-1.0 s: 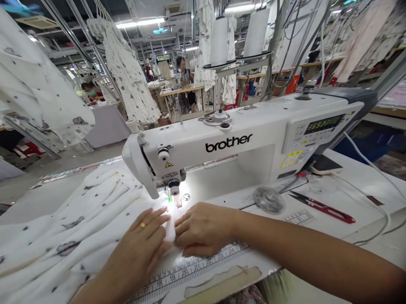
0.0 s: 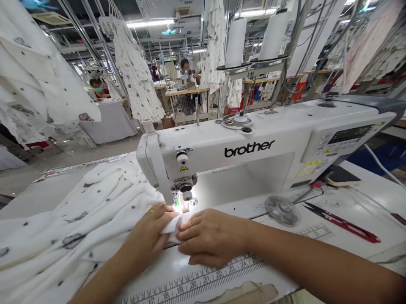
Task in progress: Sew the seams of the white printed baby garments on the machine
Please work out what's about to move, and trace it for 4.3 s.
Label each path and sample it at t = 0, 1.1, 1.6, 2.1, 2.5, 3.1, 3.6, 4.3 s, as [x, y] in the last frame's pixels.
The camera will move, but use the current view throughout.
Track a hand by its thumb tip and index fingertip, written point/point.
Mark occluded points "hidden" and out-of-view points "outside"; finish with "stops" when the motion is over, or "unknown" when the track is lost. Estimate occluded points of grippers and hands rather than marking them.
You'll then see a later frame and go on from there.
white printed baby garment: [79, 224] [83, 225] [83, 225] [85, 221] [78, 225] [78, 224] [80, 223] [71, 224]
left hand: [163, 229]/[181, 221] [174, 228]/[178, 234] [175, 230]/[181, 233] [171, 233]/[181, 230] [166, 225]/[180, 218] [165, 221]/[178, 211] [171, 217]/[176, 204] [173, 217]/[176, 203]
right hand: [189, 267]/[188, 257] [191, 254]/[188, 250] [190, 239]/[188, 237] [187, 225]/[179, 218] [185, 228]/[180, 215] [183, 235]/[180, 214] [183, 229]/[181, 203] [193, 212]/[194, 198]

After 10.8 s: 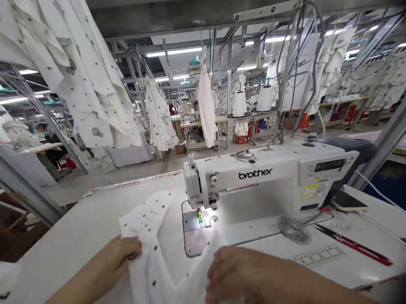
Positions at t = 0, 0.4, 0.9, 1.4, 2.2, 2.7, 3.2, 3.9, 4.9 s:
small white ruffled fabric piece: [152, 258] [158, 256] [158, 248] [141, 270] outside [114, 303] [180, 280] [182, 272] [187, 269]
left hand: [128, 254]/[144, 252] [168, 204]/[171, 200] [178, 259]/[190, 247] [169, 223]/[174, 218] [101, 226]/[95, 220] [90, 246]/[81, 247] outside [203, 251]/[201, 229] outside

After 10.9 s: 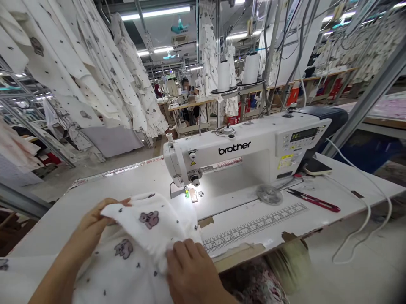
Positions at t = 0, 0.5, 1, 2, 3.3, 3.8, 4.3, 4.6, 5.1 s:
white bear-print baby garment: [136, 253] [153, 249] [162, 240] [162, 231] [164, 235] [164, 235] [163, 236] [157, 226] [152, 226]
left hand: [122, 207]/[123, 206] [162, 186]/[158, 190] [181, 195]/[175, 200] [184, 204]/[179, 210] [183, 201]/[183, 204] [181, 196]/[181, 199] [181, 196]/[180, 197] [193, 241]/[198, 225] [177, 225]/[182, 221]
right hand: [166, 274]/[168, 259] [193, 284]/[178, 224] [198, 215]/[184, 212] [195, 221]/[191, 214] [195, 217]/[193, 210] [194, 209]/[190, 204] [196, 211]/[191, 203] [199, 212]/[200, 204] [199, 258]/[202, 254]

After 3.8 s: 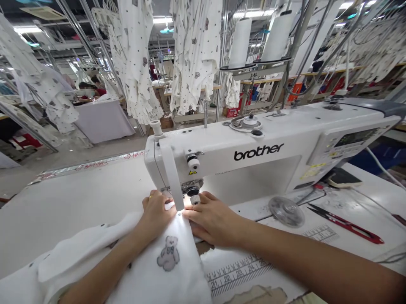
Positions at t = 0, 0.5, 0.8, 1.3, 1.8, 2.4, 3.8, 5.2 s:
white bear-print baby garment: [143, 269] [141, 269] [130, 263] [121, 268] [124, 262] [124, 260] [128, 262] [134, 265]
left hand: [171, 205]/[171, 210] [171, 205]/[170, 205] [184, 285]/[192, 258] [161, 260]/[169, 252] [168, 264]/[183, 259] [172, 225]/[181, 224] [164, 232]/[175, 225] [173, 214]/[175, 220]
right hand: [188, 230]/[183, 220] [190, 233]/[184, 219] [194, 235]/[196, 221] outside outside [193, 251]/[197, 254] [190, 239]/[177, 240] [195, 249]/[202, 246]

